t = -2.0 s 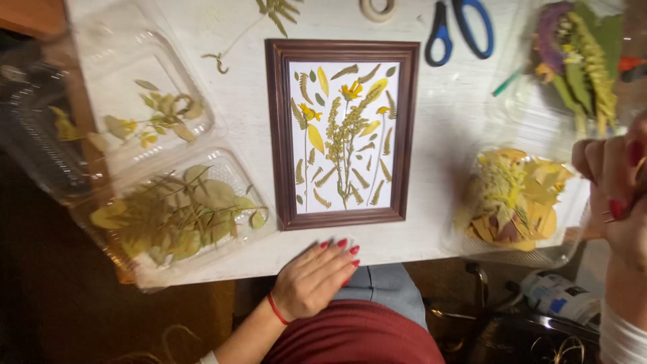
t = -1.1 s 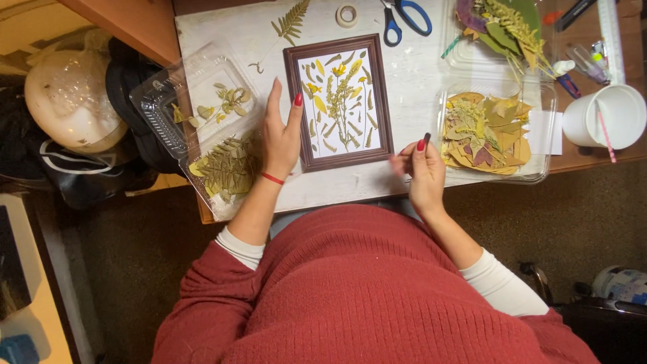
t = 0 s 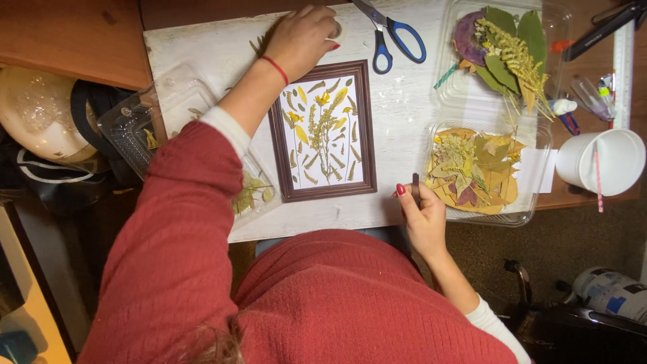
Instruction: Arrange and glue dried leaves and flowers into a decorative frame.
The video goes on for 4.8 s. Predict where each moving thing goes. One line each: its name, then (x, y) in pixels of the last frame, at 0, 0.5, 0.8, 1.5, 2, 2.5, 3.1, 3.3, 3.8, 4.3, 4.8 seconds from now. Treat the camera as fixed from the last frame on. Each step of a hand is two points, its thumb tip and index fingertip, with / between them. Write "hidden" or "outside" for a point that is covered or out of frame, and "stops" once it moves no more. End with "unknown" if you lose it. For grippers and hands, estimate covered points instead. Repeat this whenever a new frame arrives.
roll of white tape: (334, 29) (299, 203) (302, 217) (312, 230) (308, 233) (308, 235) (307, 236) (308, 235) (314, 245) (312, 242) (307, 241)
metal tweezers: (416, 186) (339, 204) (329, 207) (338, 218) (336, 218) (343, 220) (339, 223) (340, 223) (355, 219) (345, 217) (345, 209)
left hand: (335, 44)/(331, 33) (300, 206)/(299, 181) (310, 222)/(308, 193) (315, 237)/(315, 210) (314, 236)/(312, 217) (313, 241)/(313, 216) (315, 246)/(316, 226) (315, 245)/(312, 221) (318, 253)/(319, 227) (318, 251)/(317, 225) (315, 249)/(314, 225)
right hand: (402, 191)/(397, 199) (333, 206)/(328, 213) (313, 224)/(323, 217) (321, 234)/(327, 225) (320, 236)/(326, 229) (323, 239)/(336, 233) (320, 241)/(335, 239) (321, 241)/(329, 238) (329, 233)/(336, 225) (330, 225)/(335, 225) (329, 222)/(333, 216)

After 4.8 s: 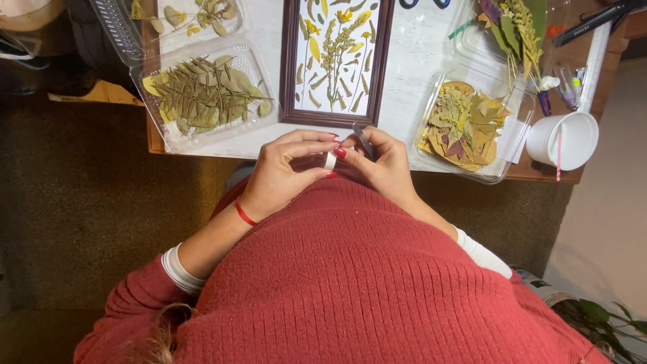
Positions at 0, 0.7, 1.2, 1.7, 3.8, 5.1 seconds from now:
roll of white tape: (331, 160) (330, 156) (328, 155) (329, 155) (261, 121) (263, 130)
metal tweezers: (363, 142) (352, 144) (344, 145) (344, 140) (382, 83) (382, 83)
left hand: (331, 175)/(337, 145) (330, 170)/(337, 141) (330, 168)/(335, 138) (330, 166)/(333, 142) (270, 136)/(259, 110) (271, 144)/(262, 118)
right hand: (343, 152)/(346, 148) (343, 150)/(346, 138) (341, 151)/(344, 148) (341, 147)/(347, 143) (454, 23)/(459, 17) (472, 10)/(472, 9)

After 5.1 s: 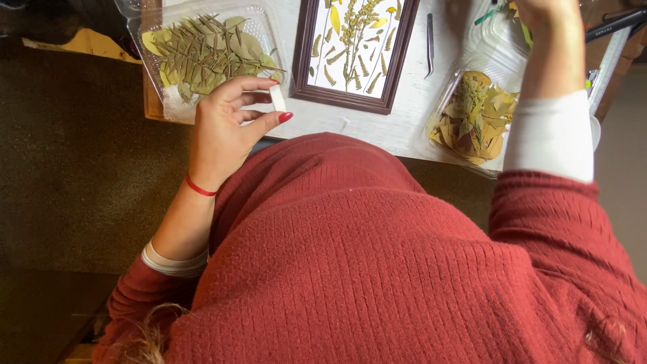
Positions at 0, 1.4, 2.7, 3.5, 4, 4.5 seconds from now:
roll of white tape: (277, 98) (341, 134) (343, 145) (345, 142) (360, 117) outside
blue-handled scissors: hidden (419, 139) (404, 143) (403, 140) (421, 138) outside
left hand: (284, 115)/(277, 84) (338, 147)/(346, 122) (339, 157)/(351, 132) (342, 155)/(349, 129) (352, 133)/(365, 96) outside
right hand: outside (432, 163)/(418, 126) (417, 171)/(402, 132) (416, 162)/(401, 126) (422, 181)/(415, 121) outside

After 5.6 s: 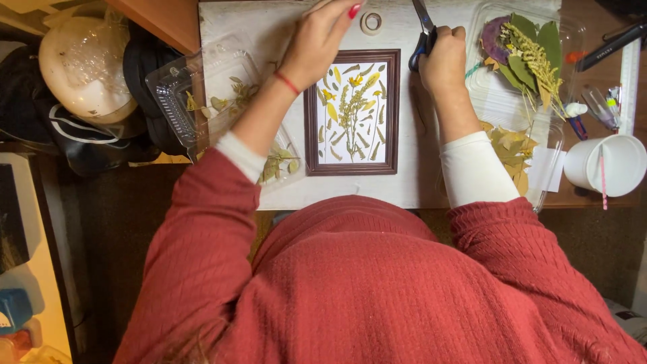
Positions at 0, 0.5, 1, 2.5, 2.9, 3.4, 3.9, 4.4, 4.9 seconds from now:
blue-handled scissors: (425, 34) (425, 57) (425, 57) hidden hidden hidden hidden hidden hidden
small piece of tape: hidden hidden (355, 136) (353, 138) (352, 137) (351, 135) (351, 134) (348, 131) (339, 129)
left hand: (352, 17)/(359, 7) (321, 128)/(337, 105) (339, 154)/(353, 132) (337, 158)/(351, 134) (336, 157)/(349, 134) (337, 156)/(348, 133) (335, 157)/(348, 135) (338, 152)/(344, 133) (330, 146)/(338, 130)
right hand: (425, 55)/(439, 30) (376, 114)/(388, 108) (374, 136)/(388, 135) (373, 141)/(382, 143) (371, 139)/(381, 142) (371, 139)/(381, 140) (368, 137)/(381, 139) (364, 138)/(371, 123) (348, 140)/(377, 108)

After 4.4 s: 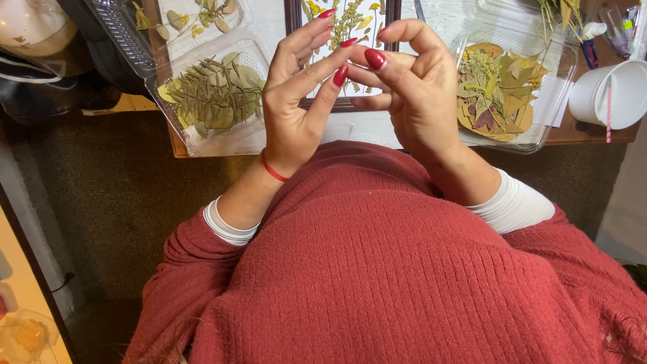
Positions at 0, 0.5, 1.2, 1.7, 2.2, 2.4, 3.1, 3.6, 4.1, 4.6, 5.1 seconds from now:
small piece of tape: (358, 48) (346, 45) (342, 51) (356, 55) (361, 60) (359, 60) (359, 60) (359, 61) (357, 61) (356, 59) (346, 49)
left hand: (344, 78)/(352, 50) (333, 71)/(343, 47) (335, 73)/(345, 47) (341, 80)/(353, 51) (346, 82)/(356, 56) (347, 83)/(355, 57) (349, 83)/(357, 57) (348, 84)/(356, 58) (345, 85)/(354, 59) (344, 82)/(349, 59) (335, 73)/(342, 56)
right hand: (378, 57)/(387, 36) (356, 61)/(405, 6) (353, 57)/outside (380, 55)/(394, 32) (379, 60)/(394, 45) (378, 61)/(394, 47) (380, 66)/(390, 56) (379, 65)/(389, 58) (380, 66)/(389, 59) (376, 64)/(392, 59) (366, 66)/(395, 45)

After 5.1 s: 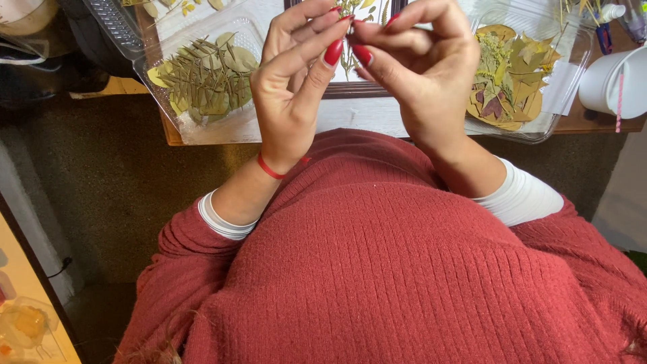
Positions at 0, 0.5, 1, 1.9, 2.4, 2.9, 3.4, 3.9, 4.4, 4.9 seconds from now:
small piece of tape: (350, 29) (345, 32) (336, 36) (333, 49) (333, 50) (335, 42) (358, 53) hidden hidden hidden
left hand: (337, 56)/(345, 37) (329, 49)/(342, 33) (327, 53)/(341, 33) (329, 61)/(340, 45) (330, 63)/(340, 45) (331, 59)/(341, 39) (344, 77)/(355, 51) (354, 82)/(365, 55) stops
right hand: (371, 49)/(404, 25) (355, 36)/(392, 26) (363, 49)/(361, 44) (355, 53)/(356, 54) (349, 55)/(360, 59) (353, 52)/(373, 45) (380, 55)/(408, 40) (393, 54)/(425, 61) (394, 62)/(427, 74) (390, 61)/(428, 71)

